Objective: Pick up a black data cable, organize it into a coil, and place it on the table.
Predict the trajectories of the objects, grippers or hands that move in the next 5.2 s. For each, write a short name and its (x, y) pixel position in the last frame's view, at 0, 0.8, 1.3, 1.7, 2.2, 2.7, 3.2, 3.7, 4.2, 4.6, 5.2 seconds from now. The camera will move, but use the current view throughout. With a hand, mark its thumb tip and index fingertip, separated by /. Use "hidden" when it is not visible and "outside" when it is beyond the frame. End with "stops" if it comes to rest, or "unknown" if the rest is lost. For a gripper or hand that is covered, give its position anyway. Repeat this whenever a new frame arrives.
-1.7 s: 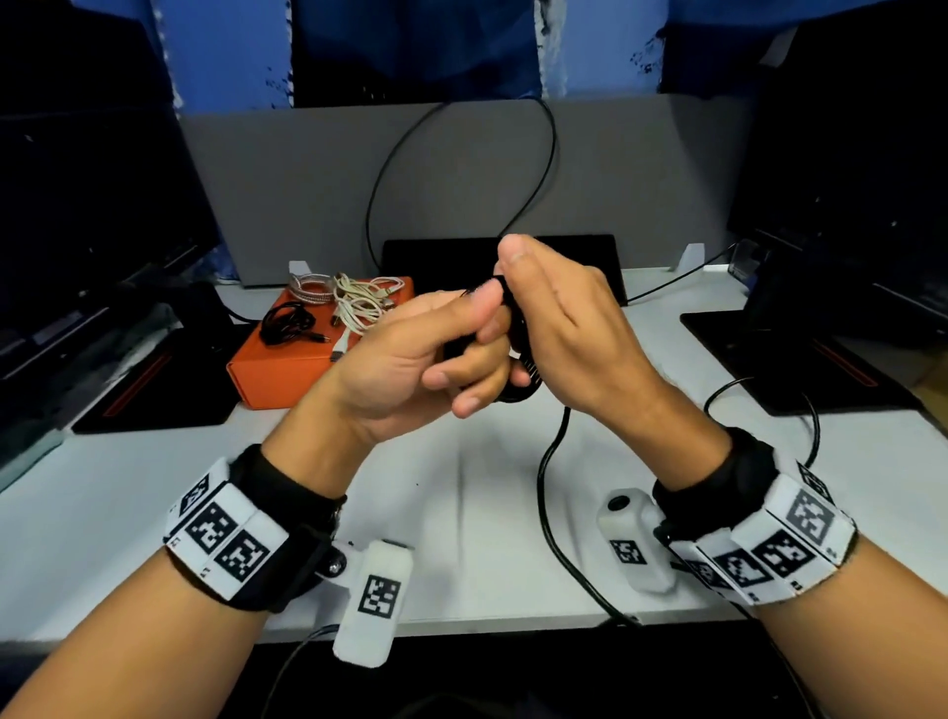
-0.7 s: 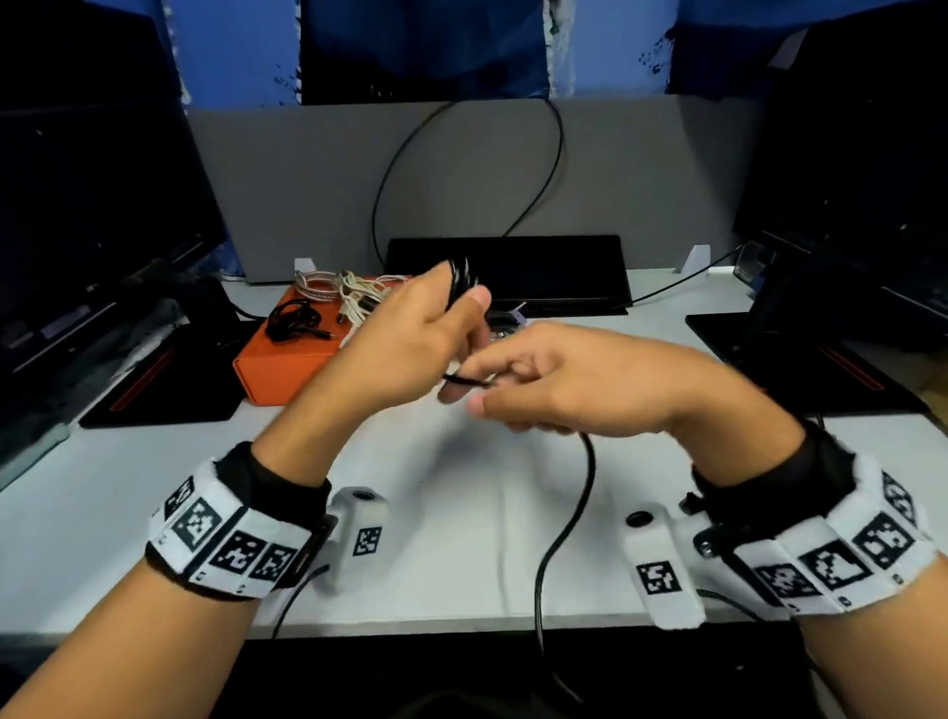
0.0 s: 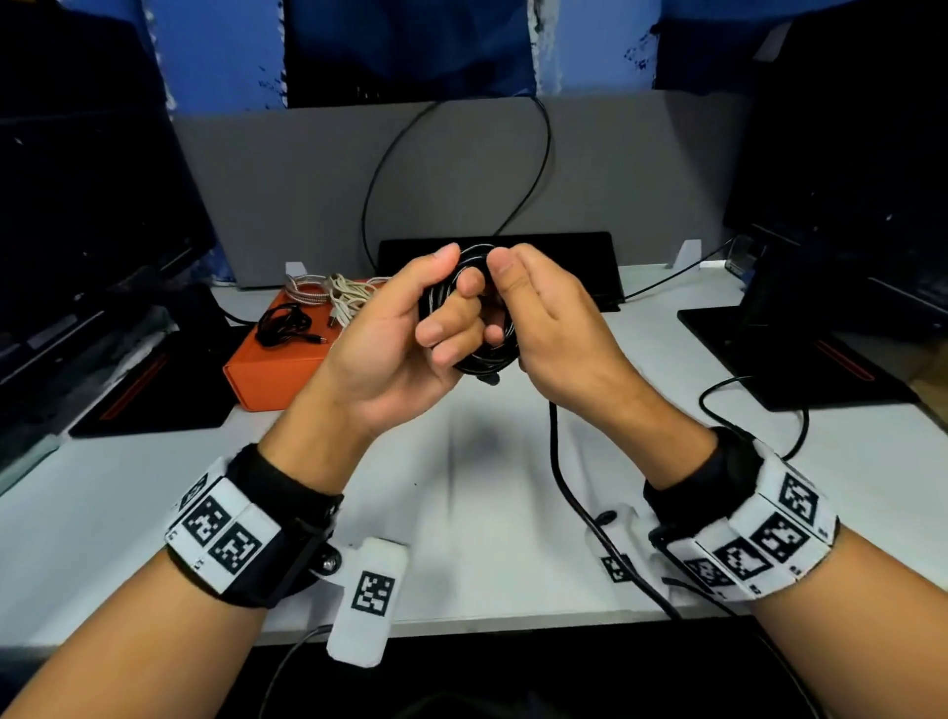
glossy black data cable: (471, 314) (382, 261) (448, 321) (346, 249) (482, 347) (484, 334) (492, 319) (411, 254) (458, 331) (472, 354) (490, 311)
left hand: (457, 253)/(472, 292) (353, 201)/(387, 188) (485, 334)/(465, 385) (376, 242)/(352, 291) (462, 268)/(453, 309) (472, 265)/(477, 319) (474, 241)/(483, 306) (400, 202)/(428, 212) (477, 287)/(457, 365) (460, 251)/(458, 304) (467, 228)/(489, 282)
right hand: (495, 254)/(485, 300) (449, 368)/(431, 359) (487, 328)/(508, 336) (572, 226)/(563, 280) (482, 280)/(450, 246) (493, 247)/(479, 298) (519, 226)/(468, 266) (450, 356)/(461, 376) (506, 278)/(521, 274) (473, 250)/(463, 288) (499, 217)/(504, 270)

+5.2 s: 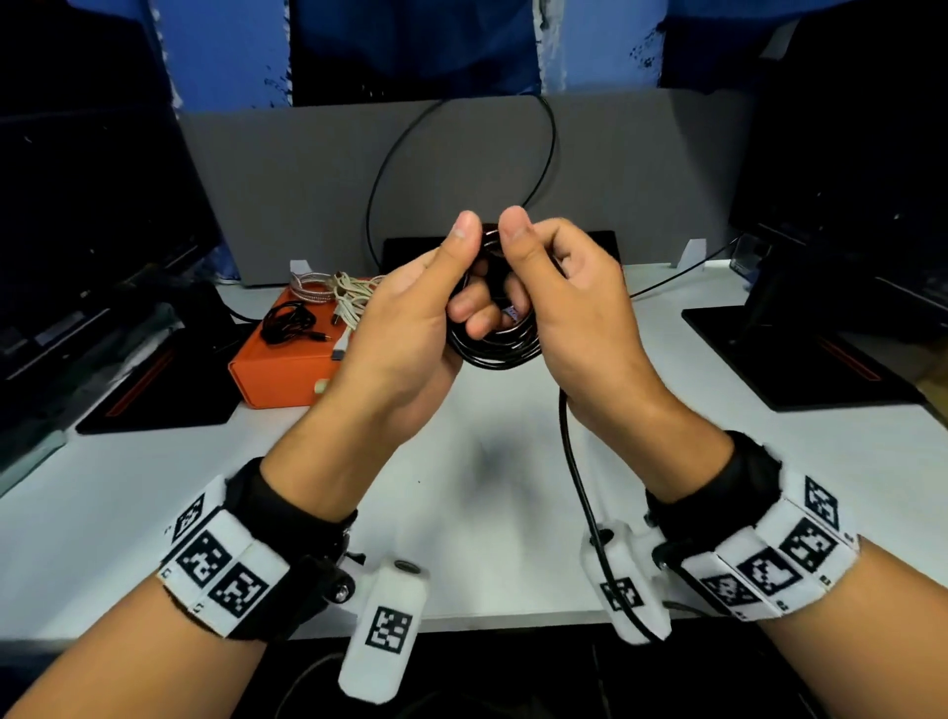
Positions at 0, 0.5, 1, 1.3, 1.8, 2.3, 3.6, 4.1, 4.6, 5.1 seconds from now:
glossy black data cable: (495, 308) (512, 321) (369, 223) (452, 298) (481, 312) (496, 292) (461, 349) (496, 293) (483, 294) (486, 282)
left hand: (472, 226)/(494, 280) (487, 260)/(525, 301) (358, 184)/(381, 218) (456, 261)/(450, 318) (477, 235)/(488, 290) (475, 231)/(485, 279) (485, 319)/(455, 349) (485, 227)/(495, 283) (463, 208)/(473, 288) (433, 205)/(456, 272)
right hand: (504, 215)/(509, 268) (558, 196)/(515, 282) (430, 393)/(406, 388) (482, 280)/(493, 296) (502, 240)/(489, 287) (538, 198)/(482, 277) (446, 342)/(450, 318) (498, 228)/(486, 239) (502, 241)/(482, 246) (496, 231)/(493, 297)

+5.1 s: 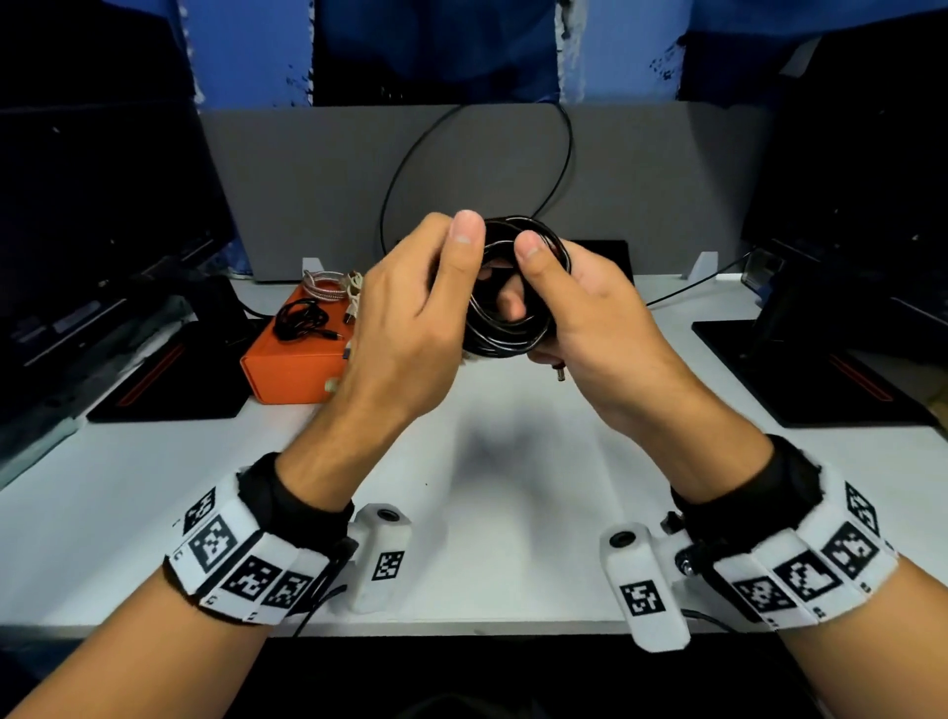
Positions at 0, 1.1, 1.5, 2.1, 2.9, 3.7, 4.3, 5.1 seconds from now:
glossy black data cable: (507, 288) (501, 277) (481, 317) (499, 301) (529, 323) (494, 330) (485, 332) (514, 320)
left hand: (459, 210)/(477, 277) (422, 184)/(504, 234) (390, 209)/(501, 273) (498, 256)/(478, 289) (487, 268)/(494, 312) (510, 319)/(479, 310) (460, 299)/(445, 304) (532, 330)/(523, 244)
right hand: (519, 237)/(513, 303) (543, 217)/(511, 276) (487, 277)/(469, 320) (501, 277)/(515, 308) (505, 301)/(529, 328) (509, 309)/(499, 300) (494, 295)/(467, 312) (526, 253)/(520, 293)

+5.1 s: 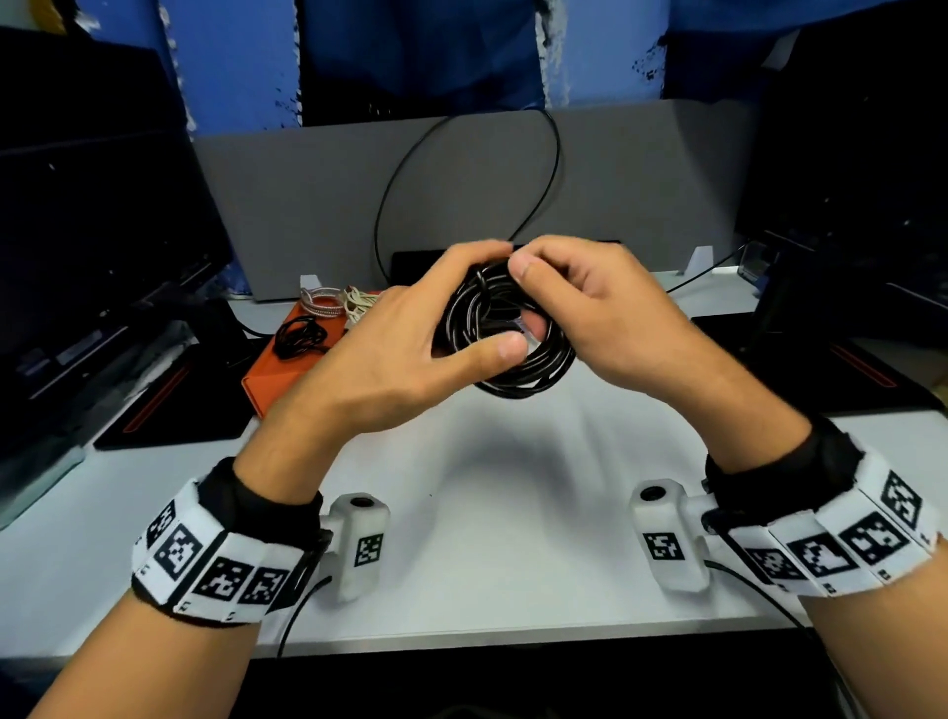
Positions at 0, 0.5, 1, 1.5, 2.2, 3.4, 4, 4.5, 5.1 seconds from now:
glossy black data cable: (507, 329) (520, 334) (519, 324) (520, 328) (495, 346) (487, 321) (468, 332) (518, 308) (506, 285)
left hand: (524, 339)/(512, 254) (538, 377)/(545, 249) (515, 383)/(514, 355) (540, 381)/(528, 338) (495, 303)/(485, 310) (485, 276)/(485, 252) (465, 280)/(444, 293) (533, 387)/(537, 271) (508, 343)/(493, 307)
right hand: (515, 262)/(511, 302) (530, 268)/(509, 294) (520, 258)/(512, 308) (524, 258)/(517, 294) (536, 275)/(531, 317) (521, 242)/(486, 302) (504, 303)/(522, 313) (552, 247)/(567, 272) (550, 248)/(560, 274)

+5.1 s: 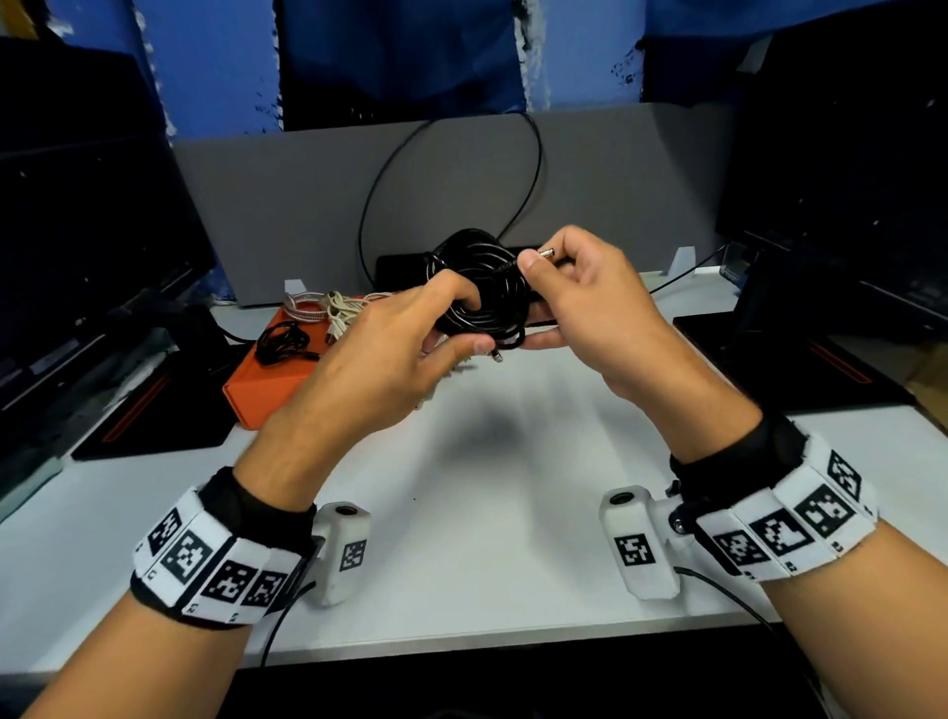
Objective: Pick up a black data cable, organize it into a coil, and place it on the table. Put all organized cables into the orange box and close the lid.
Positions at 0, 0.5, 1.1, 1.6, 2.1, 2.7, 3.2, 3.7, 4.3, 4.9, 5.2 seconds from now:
glossy black data cable: (480, 289) (469, 291) (448, 289) (460, 297) (548, 338) (535, 333) (521, 333) (501, 334) stops
orange box drawer with pull tab: (264, 405) (264, 405) (264, 405) (264, 405) (264, 405) (264, 405) (264, 405) (261, 397) (249, 442) (289, 463) (289, 463)
left hand: (486, 346)/(471, 310) (482, 343)/(484, 292) (430, 267)/(433, 284) (437, 272)/(438, 291) (399, 369)/(377, 385) (384, 386)/(371, 387) (236, 325)/(247, 338) (278, 344)/(274, 363) (277, 353)/(281, 372) (275, 357)/(279, 379) (275, 360)/(281, 378)
right hand: (526, 252)/(537, 277) (516, 270)/(527, 288) (502, 267)/(522, 281) (499, 281)/(501, 280) (565, 315)/(569, 312) (556, 316)/(556, 327) (373, 351)/(398, 357) (330, 416)/(363, 409) (299, 462)/(314, 450) (312, 465)/(316, 461) (486, 302)/(490, 312)

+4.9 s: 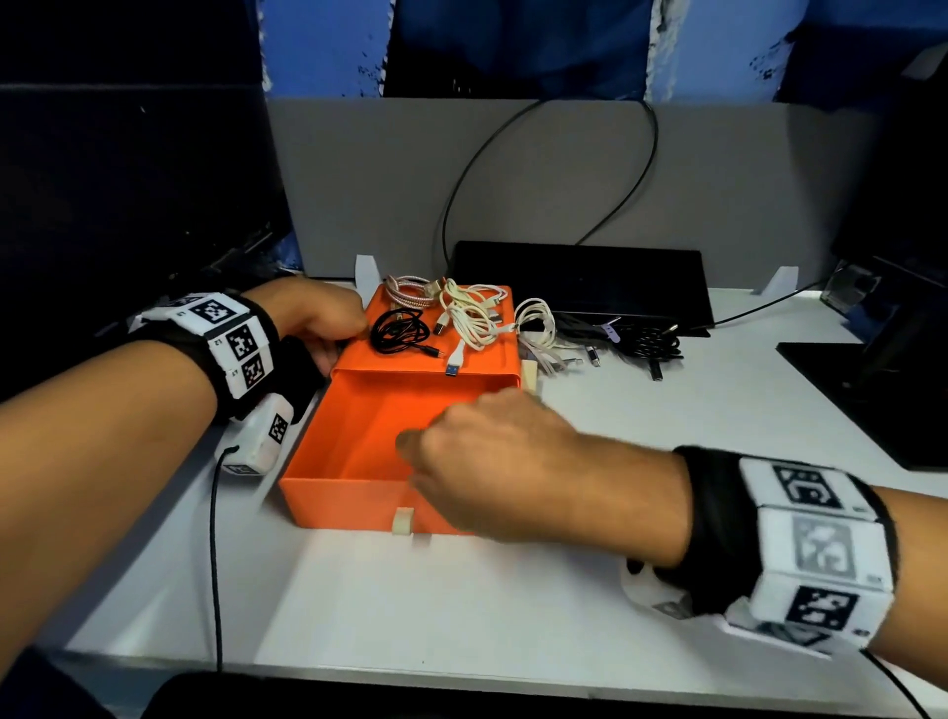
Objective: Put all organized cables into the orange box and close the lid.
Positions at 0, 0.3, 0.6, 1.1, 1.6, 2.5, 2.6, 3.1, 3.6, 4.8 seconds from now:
glossy black data cable: (647, 344) (647, 344) (647, 344) (647, 344) (647, 344) (647, 344) (647, 344) (666, 345) (463, 378) (464, 392)
dark gray braided cable coil: (585, 329) (585, 329) (582, 332) (596, 305) (367, 404) (381, 393) stops
right hand: (430, 467)/(429, 461) (602, 303)/(605, 315) (556, 304)/(560, 300) (587, 303)/(608, 317) (382, 418)/(390, 404) (503, 298)/(512, 315) (601, 290)/(599, 294) (655, 332)/(669, 322) (464, 355)/(456, 332) (555, 278)/(569, 282)

